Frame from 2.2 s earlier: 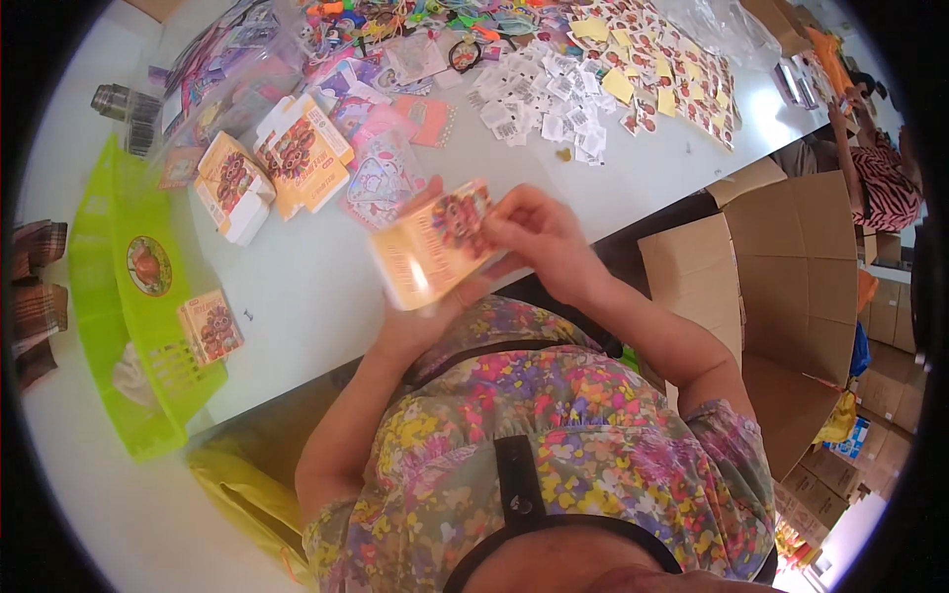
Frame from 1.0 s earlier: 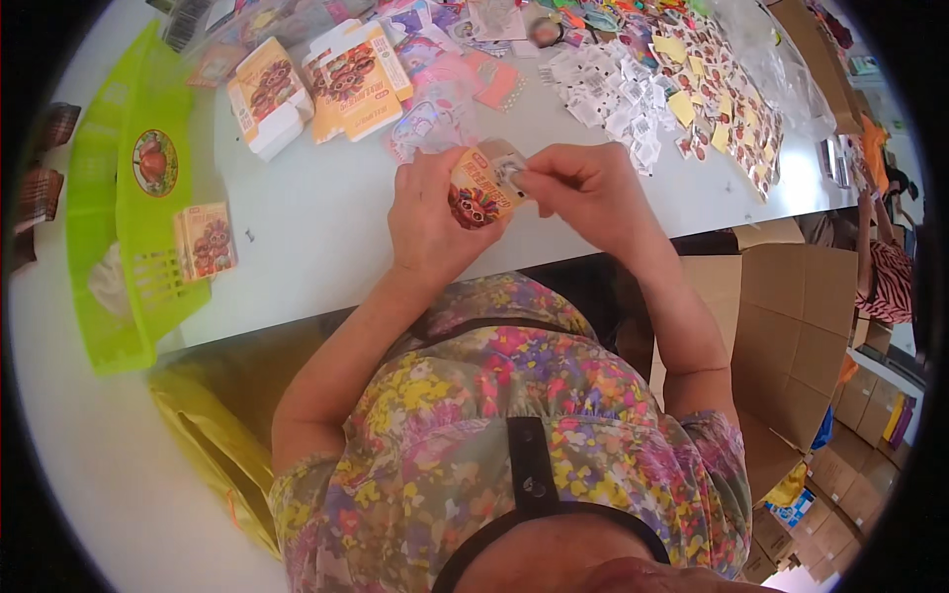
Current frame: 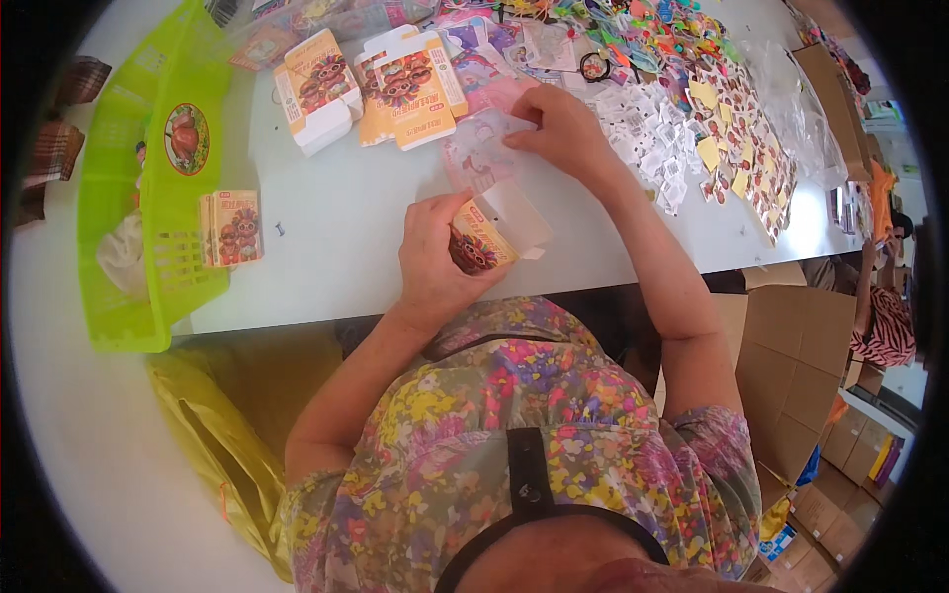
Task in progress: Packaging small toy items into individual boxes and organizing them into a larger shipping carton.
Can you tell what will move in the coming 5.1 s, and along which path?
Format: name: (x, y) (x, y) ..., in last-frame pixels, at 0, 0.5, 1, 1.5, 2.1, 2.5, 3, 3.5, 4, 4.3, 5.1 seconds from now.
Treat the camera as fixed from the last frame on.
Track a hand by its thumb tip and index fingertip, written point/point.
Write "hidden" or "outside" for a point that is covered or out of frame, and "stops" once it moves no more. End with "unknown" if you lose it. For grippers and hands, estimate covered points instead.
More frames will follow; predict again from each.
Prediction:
orange cartoon toy box: (483, 237) (477, 204) (474, 211) (451, 221) (504, 222) (513, 220) (533, 223) (542, 226) (537, 219) (537, 197) (530, 203)
pink cartoon card packet: (486, 144) (550, 94) (497, 197) (464, 207) hidden hidden hidden hidden hidden hidden hidden
yellow-backed sticker: (709, 153) (709, 153) (709, 153) (709, 153) (707, 150) (714, 151) (603, 66) (524, 2) (603, 5) (618, 148) (563, 192)
left hand: (505, 252)/(471, 192) (506, 227)/(458, 176) (496, 223)/(453, 179) (478, 245)/(421, 194) (527, 256)/(493, 171) (534, 254)/(501, 174) (549, 257)/(525, 182) (552, 258)/(535, 183) (557, 255)/(525, 180) (559, 237)/(518, 165) (552, 225)/(518, 169)
right hand: (513, 131)/(524, 109) (589, 100)/(598, 101) (528, 209)/(530, 203) (530, 163)/(535, 131) (701, 151)/(709, 141) (720, 157)/(722, 151) (606, 64)/(606, 51) (541, 20)/outside (599, 3)/outside (621, 130)/(610, 116) (574, 190)/(561, 171)

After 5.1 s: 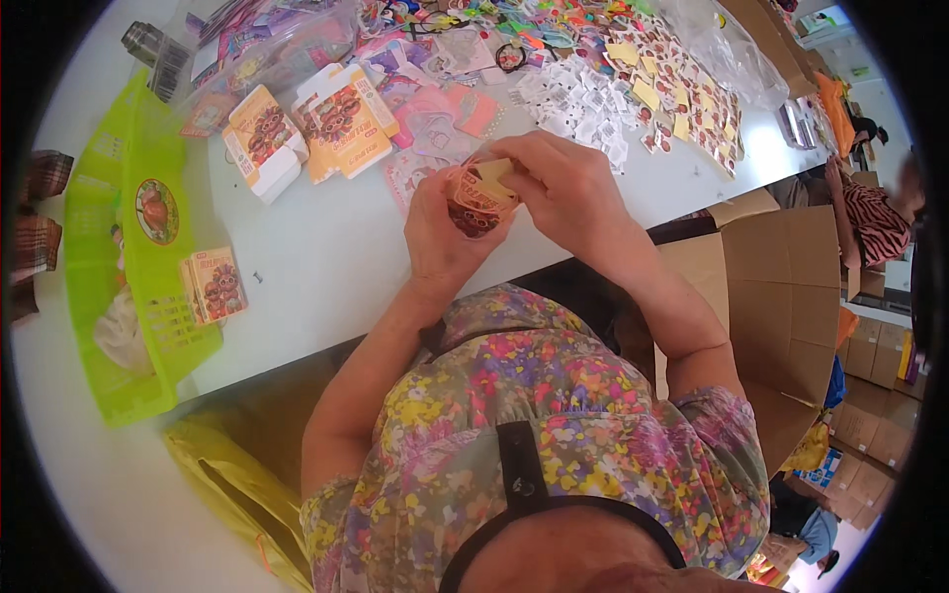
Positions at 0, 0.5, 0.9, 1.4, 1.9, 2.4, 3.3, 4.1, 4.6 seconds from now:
orange cartoon toy box: (479, 200) (478, 204) (480, 215) (481, 195) (478, 199) (473, 201) (499, 250) (490, 278) (489, 276)
black cord bracelet: (510, 58) (510, 58) (514, 57) (485, 142) (500, 171) hidden hidden hidden hidden
left hand: (506, 216)/(459, 172) (506, 223)/(452, 175) (505, 230)/(446, 176) (506, 212)/(447, 165) (505, 217)/(447, 168) (504, 220)/(446, 171) (491, 264)/(456, 217) (470, 246)/(467, 237) (482, 288)/(474, 264)
right hand: (512, 175)/(494, 160) (526, 66)/(523, 53) (525, 43)/(524, 43) (513, 157)/(506, 149) (534, 152)/(531, 144) (501, 177)/(494, 170) (515, 223)/(521, 189) (506, 241)/(498, 235) (509, 268)/(501, 256)

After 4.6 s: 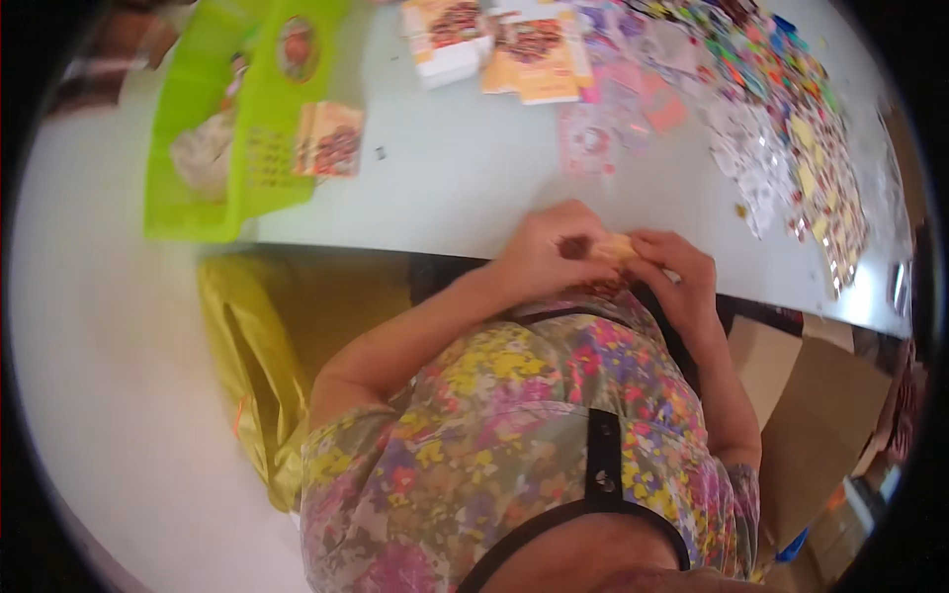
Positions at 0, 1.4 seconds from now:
orange cartoon toy box: (609, 261) (332, 129)
left hand: (598, 269)/(603, 242) (347, 139)/(340, 101)
right hand: (631, 263)/(629, 248) (587, 134)/(604, 90)

